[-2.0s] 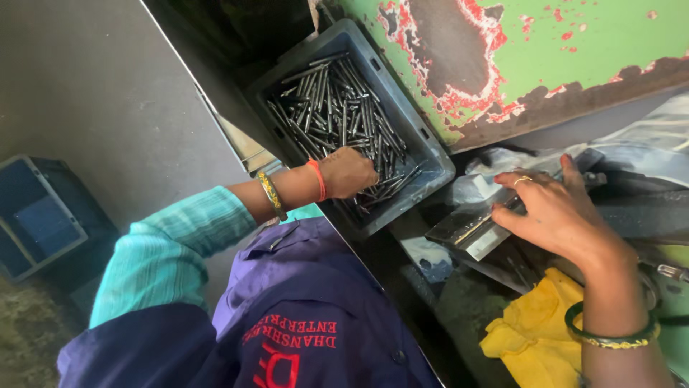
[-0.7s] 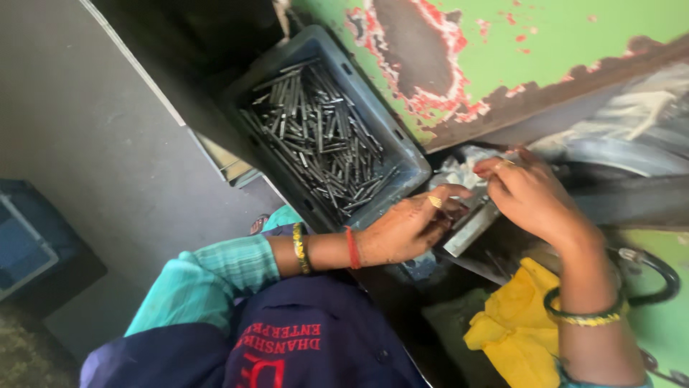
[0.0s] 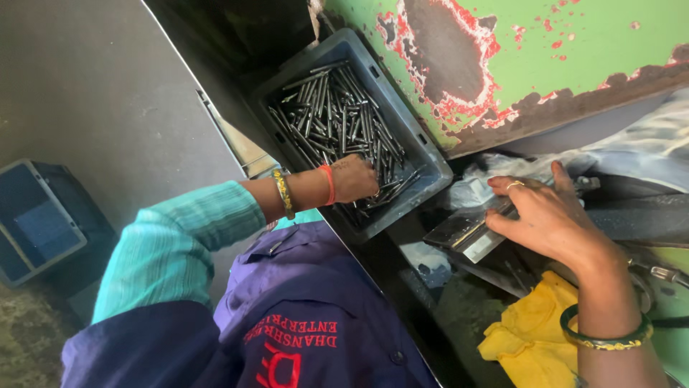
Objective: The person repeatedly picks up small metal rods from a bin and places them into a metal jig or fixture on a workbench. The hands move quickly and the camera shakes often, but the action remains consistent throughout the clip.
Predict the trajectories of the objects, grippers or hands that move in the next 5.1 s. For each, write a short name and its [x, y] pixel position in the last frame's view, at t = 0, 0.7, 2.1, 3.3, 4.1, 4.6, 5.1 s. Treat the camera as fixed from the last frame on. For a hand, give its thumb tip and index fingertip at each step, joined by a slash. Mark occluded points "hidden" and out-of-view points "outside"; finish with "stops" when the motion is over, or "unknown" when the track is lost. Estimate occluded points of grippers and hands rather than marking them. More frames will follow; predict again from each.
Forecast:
left hand: [358, 191]/[360, 191] [457, 235]/[464, 216] [356, 186]/[355, 183] [476, 229]/[492, 212] [394, 191]/[397, 186] [366, 205]/[371, 201] [458, 239]/[464, 225]
right hand: [491, 217]/[498, 186] [507, 209]/[505, 188] [490, 223]/[501, 185] [517, 200]/[510, 187] [483, 228]/[494, 188] [490, 219]/[497, 189] [502, 207]/[495, 188]

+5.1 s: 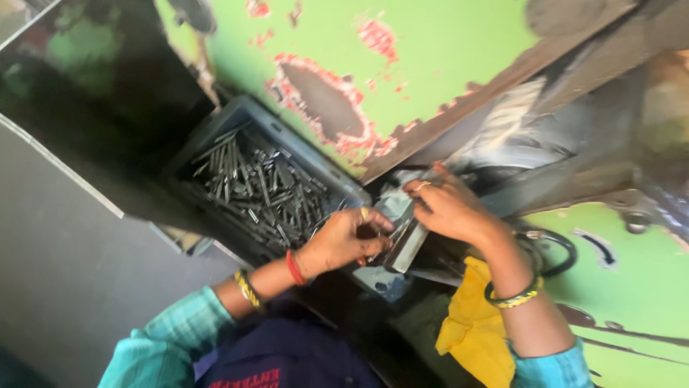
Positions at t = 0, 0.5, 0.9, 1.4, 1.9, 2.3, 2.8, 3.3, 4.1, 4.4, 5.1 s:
left hand: [387, 245]/[390, 231] [387, 268]/[400, 246] [361, 240]/[362, 228] [311, 237]/[315, 228] [302, 222]/[306, 216] [299, 197]/[302, 189] [367, 228]/[370, 215] [399, 244]/[402, 208] [314, 218]/[315, 220] [325, 221]/[322, 218] [400, 254]/[406, 237]
right hand: [418, 206]/[408, 192] [412, 225]/[406, 203] [380, 263]/[396, 239] [376, 244]/[375, 217] [376, 223]/[380, 211] [382, 215]/[378, 203] [408, 196]/[401, 189] [420, 224]/[413, 196] [415, 221]/[411, 202] [420, 215]/[415, 201] [426, 198]/[417, 193]

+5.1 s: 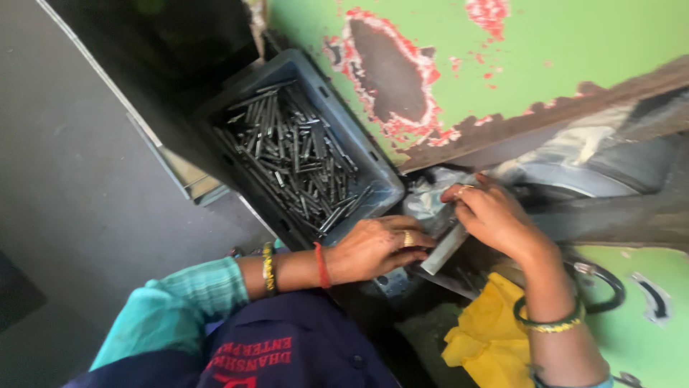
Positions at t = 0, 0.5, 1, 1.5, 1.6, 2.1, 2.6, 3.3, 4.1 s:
left hand: [421, 261]/[431, 245] [411, 233]/[432, 217] [327, 198]/[327, 197] [354, 195]/[356, 190] [376, 193]/[378, 184] [416, 248]/[420, 234] [423, 242]/[439, 222] [315, 192]/[313, 193] [406, 237]/[408, 226]
right hand: [458, 207]/[448, 199] [427, 250]/[429, 218] [434, 226]/[437, 202] [441, 214]/[439, 198] [442, 211]/[439, 197] [455, 203]/[444, 194] [460, 196]/[450, 189] [427, 247]/[430, 213] [447, 215]/[442, 201]

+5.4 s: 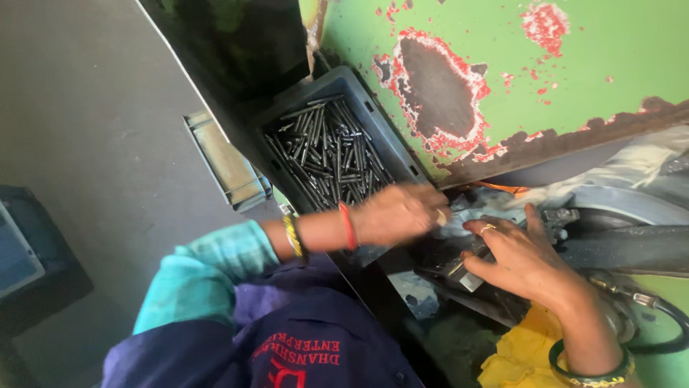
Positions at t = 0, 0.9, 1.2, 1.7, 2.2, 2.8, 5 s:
small metal rod: hidden [413, 191] [446, 237] [469, 256] [478, 248] hidden hidden
left hand: [425, 225]/[443, 214] [407, 205]/[416, 187] [439, 245]/[450, 231] [444, 275]/[451, 260] [453, 268]/[463, 255] [373, 217]/[377, 214] outside
right hand: [469, 259]/[472, 226] [489, 240]/[488, 215] [488, 236]/[484, 216] [496, 224]/[484, 215] [496, 227]/[488, 210] [476, 255]/[479, 222] [507, 228]/[495, 215]

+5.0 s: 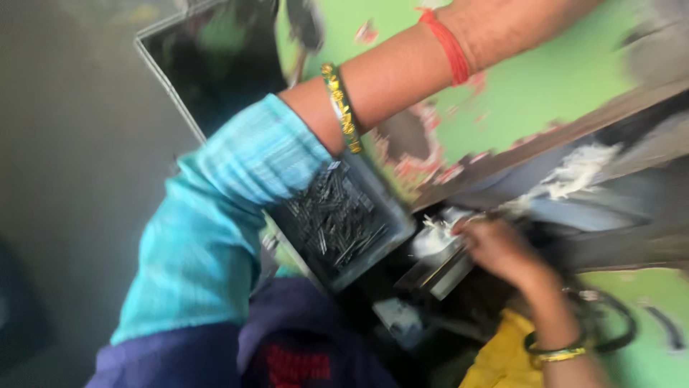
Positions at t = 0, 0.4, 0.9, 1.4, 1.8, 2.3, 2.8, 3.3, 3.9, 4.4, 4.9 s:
left hand: [568, 21]/[559, 8] [342, 230]/[343, 228] [350, 226]/[346, 222] [349, 225]/[351, 222] [431, 263]/[429, 249] [399, 217]/[404, 204] [347, 253]/[353, 245] [350, 256]/[357, 244] [409, 266]/[416, 252] [418, 283]/[430, 263] [333, 222]/[331, 219]
right hand: [467, 240]/[456, 229] [458, 236]/[444, 229] [464, 233]/[446, 227] [464, 234]/[448, 228] [466, 221]/[449, 213] [441, 274]/[440, 241] [446, 261]/[448, 239] [449, 252]/[446, 239] [457, 240]/[446, 234] [449, 242]/[439, 228] [438, 269]/[436, 243]

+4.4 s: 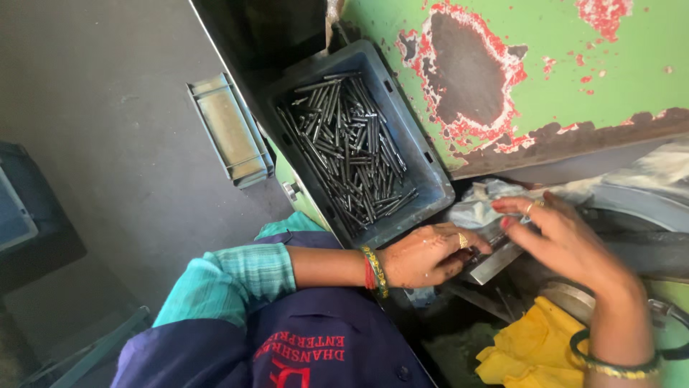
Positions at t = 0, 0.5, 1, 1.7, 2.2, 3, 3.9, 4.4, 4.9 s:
small metal rod: hidden hidden hidden hidden hidden hidden [485, 226] [498, 252] hidden
left hand: [462, 265]/[483, 247] [369, 179]/[368, 175] [399, 185]/[407, 178] [472, 273]/[484, 256] [460, 267]/[475, 240] [365, 185]/[363, 189] [470, 231]/[473, 214] [477, 271]/[488, 251] [423, 214]/[444, 208]
right hand: [508, 226]/[497, 208] [486, 253]/[487, 223] [504, 241]/[503, 217] [517, 230]/[506, 217] [504, 238]/[502, 213] [498, 242]/[502, 214] [515, 226]/[502, 214] [523, 230]/[511, 210] [484, 258]/[484, 225]

